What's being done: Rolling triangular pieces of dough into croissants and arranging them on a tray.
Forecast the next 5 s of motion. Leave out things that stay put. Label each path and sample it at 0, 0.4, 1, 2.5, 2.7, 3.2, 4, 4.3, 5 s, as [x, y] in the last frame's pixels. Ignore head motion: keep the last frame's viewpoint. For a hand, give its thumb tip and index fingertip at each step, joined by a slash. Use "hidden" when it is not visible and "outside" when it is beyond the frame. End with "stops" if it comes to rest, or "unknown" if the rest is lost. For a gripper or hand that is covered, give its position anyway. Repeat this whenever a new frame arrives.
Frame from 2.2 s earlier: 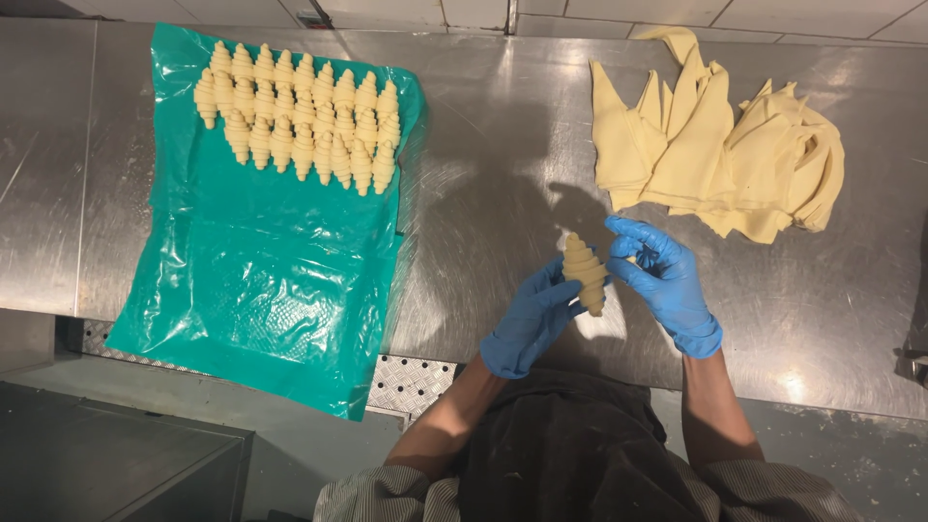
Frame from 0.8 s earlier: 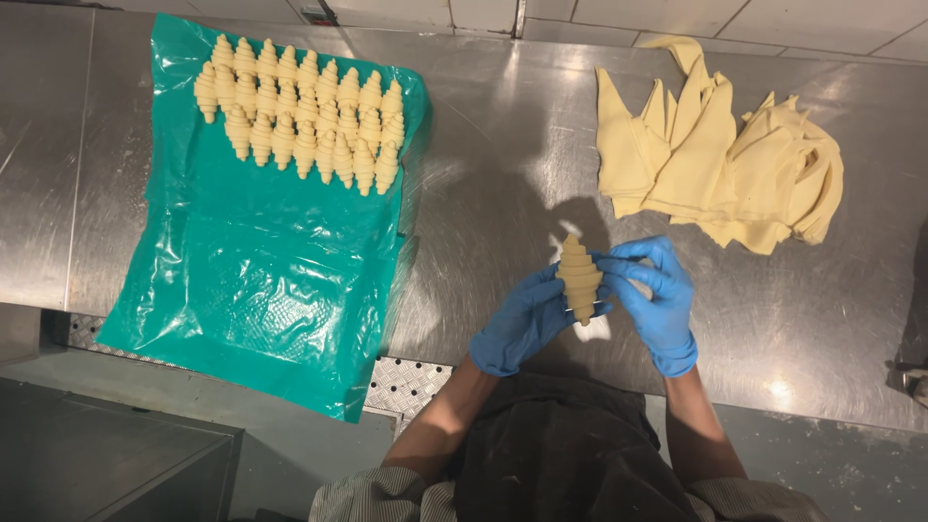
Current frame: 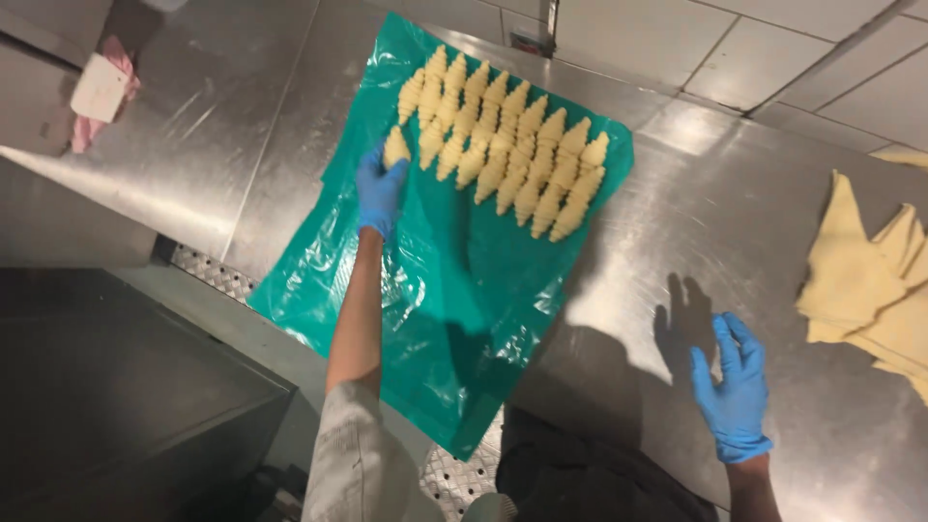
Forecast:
rolled dough croissant: [394, 149] [405, 131] [399, 127] [409, 143] stops
croissant dough piece: hidden hidden hidden outside outside [788, 382] [681, 419] [681, 409] [680, 399]
left hand: [407, 159]/[397, 138] [414, 141]/[399, 118] [405, 146]/[384, 116] [788, 465]/[794, 438] [836, 475]/[839, 449] [745, 397]/[760, 399] [667, 461]/[666, 447] [670, 461]/[664, 442] [671, 511]/[662, 481]
right hand: [694, 352]/[719, 317] [684, 339]/[707, 304] [741, 386]/[777, 358] outside outside [796, 459]/[798, 435] [703, 379]/[680, 377] [710, 354]/[682, 361] [681, 372]/[667, 362]

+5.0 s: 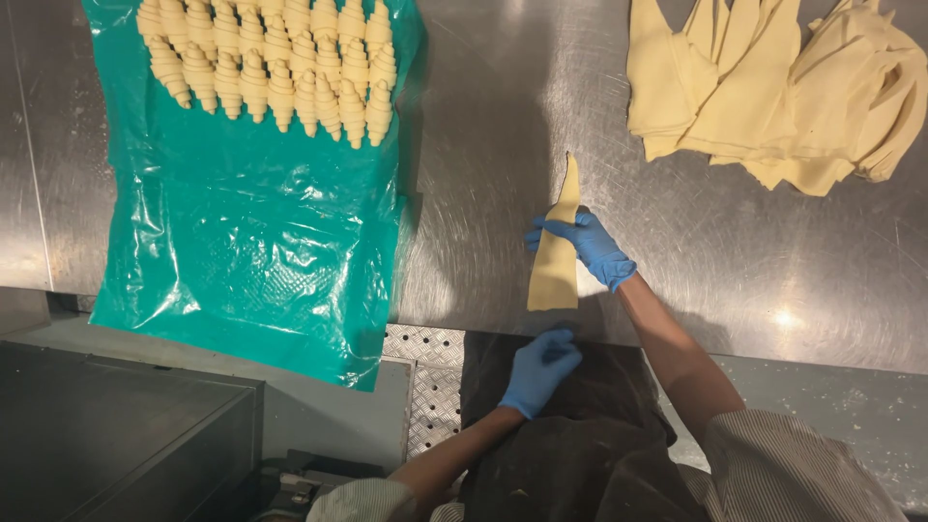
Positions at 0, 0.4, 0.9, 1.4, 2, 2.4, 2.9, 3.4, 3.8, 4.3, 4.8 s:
croissant dough piece: [557, 252] [558, 246] [559, 225] [558, 203] [555, 188] [553, 202] [552, 203] [554, 206] [553, 199] [553, 195] [552, 204]
left hand: [576, 359]/[568, 335] [597, 351]/[568, 286] [595, 348]/[573, 287] [597, 347]/[575, 287] [606, 350]/[581, 288] [569, 331]/[522, 276] [571, 344]/[531, 288] [566, 362]/[558, 310] [560, 343]/[557, 292] [566, 342]/[553, 282] [562, 305]/[548, 257]
right hand: [549, 224]/[537, 221] [554, 219]/[542, 217] [553, 149]/[534, 151] [545, 82]/[527, 92] [535, 25]/[521, 38] [581, 278]/[595, 235] [570, 334]/[586, 291] [559, 353]/[564, 315] [556, 335]/[566, 296] [559, 328]/[563, 287] [565, 295]/[567, 273]

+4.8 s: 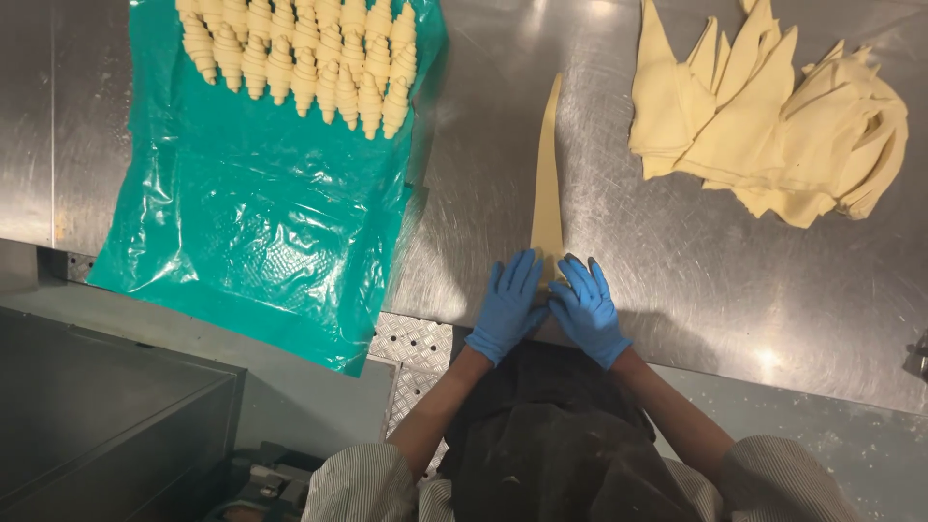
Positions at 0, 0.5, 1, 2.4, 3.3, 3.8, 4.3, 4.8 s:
croissant dough piece: [547, 210] [546, 222] [546, 221] [600, 248] [613, 260] [613, 257] stops
left hand: [547, 309]/[537, 261] [538, 287]/[541, 259] [540, 271]/[547, 249] [574, 254]/[580, 224] [604, 271]/[614, 244] [596, 259]/[612, 242] [601, 261]/[618, 243] [601, 256]/[616, 236]
right hand: [550, 299]/[554, 277] [553, 288]/[555, 274] [557, 274]/[555, 252] [616, 269]/[610, 193] [634, 281]/[619, 222] [636, 269]/[630, 216] [635, 263]/[631, 213] [640, 259]/[636, 211]

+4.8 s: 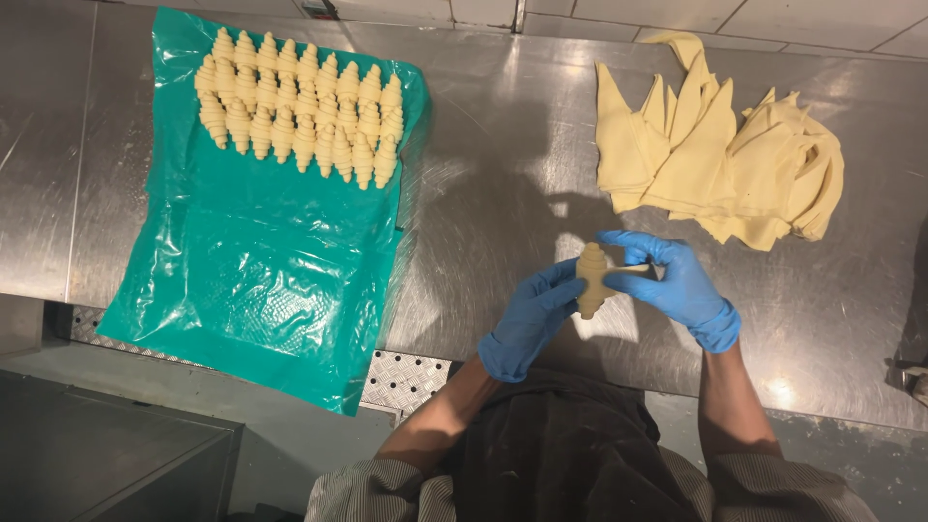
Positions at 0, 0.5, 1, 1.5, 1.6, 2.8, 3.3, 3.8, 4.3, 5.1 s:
croissant dough piece: [592, 278] [585, 279] [587, 274] [583, 278] [584, 279] [571, 269] [403, 234] [187, 136] [193, 121] [190, 112]
left hand: [576, 282]/[589, 264] [578, 285]/[589, 260] [572, 279]/[588, 260] [576, 283]/[593, 262] [576, 281]/[592, 258] [554, 273]/[570, 249] [391, 234]/[399, 226] [187, 133]/[183, 125] [187, 120]/[189, 110] [182, 110]/[182, 101]
right hand: [610, 282]/[602, 239] [610, 284]/[602, 237] [614, 279]/[609, 236] [609, 277]/[601, 235] [615, 276]/[608, 234] [594, 261]/[591, 230] [496, 231]/[494, 201] [504, 233]/[508, 217] [405, 207]/[402, 188] [221, 129]/[207, 108]

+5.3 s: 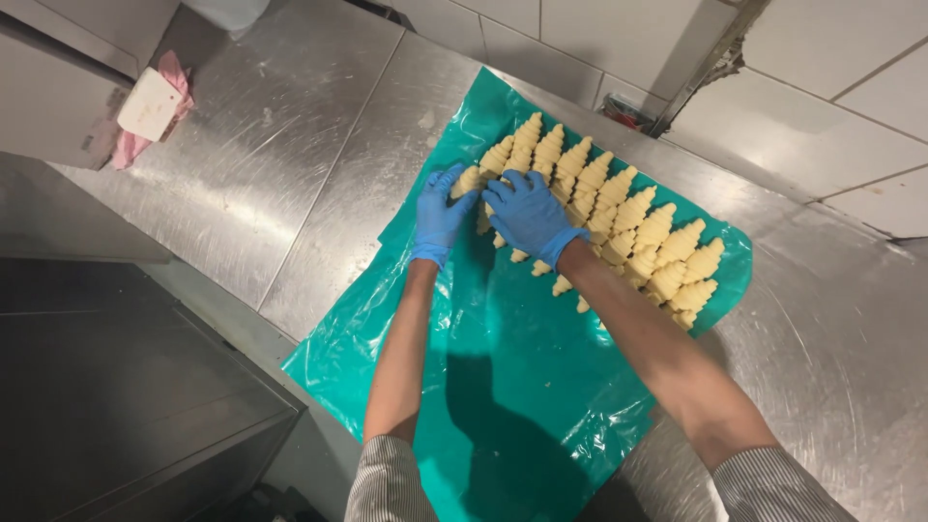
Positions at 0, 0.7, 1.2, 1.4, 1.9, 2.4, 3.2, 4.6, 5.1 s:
croissant dough piece: [465, 183] [473, 198] [457, 225] stops
left hand: [475, 193]/[461, 165] [474, 206]/[463, 175] [550, 303]/[536, 270] outside/[771, 514] outside outside outside outside outside
right hand: [491, 216]/[488, 191] [494, 234]/[488, 198] outside outside outside outside outside outside [865, 498]/[825, 483]

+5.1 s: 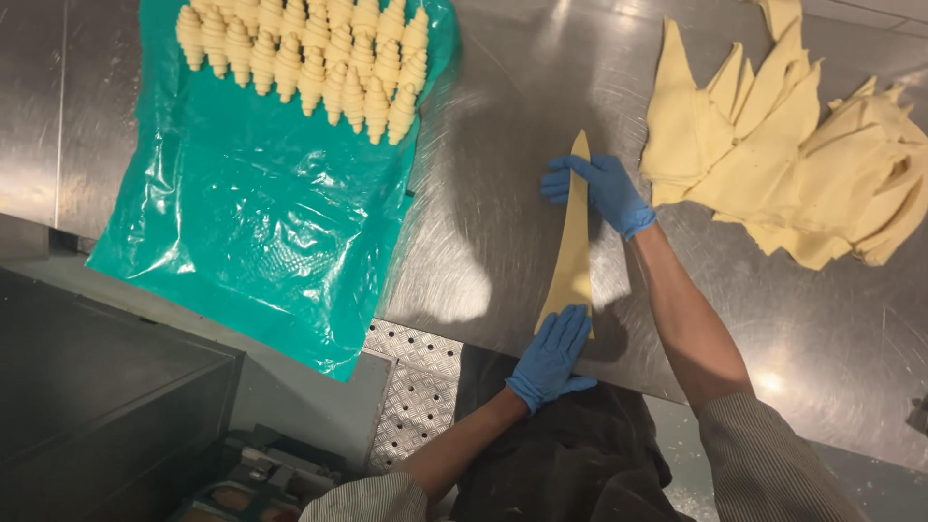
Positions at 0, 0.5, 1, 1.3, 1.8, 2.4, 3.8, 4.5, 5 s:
left hand: [597, 385]/[584, 317] [600, 390]/[587, 319] [574, 353]/[529, 291] [586, 365]/[542, 300] [571, 365]/[532, 311] [568, 359]/[538, 302] [566, 371]/[563, 312] [563, 324]/[567, 285] [560, 300]/[564, 279]
right hand: [572, 158]/[554, 165] [574, 111]/[558, 120] [615, 208]/[629, 168] [572, 353]/[597, 317] [573, 356]/[595, 318] [568, 355]/[590, 314] [561, 357]/[571, 322] [576, 313]/[580, 302] [577, 304]/[580, 289]

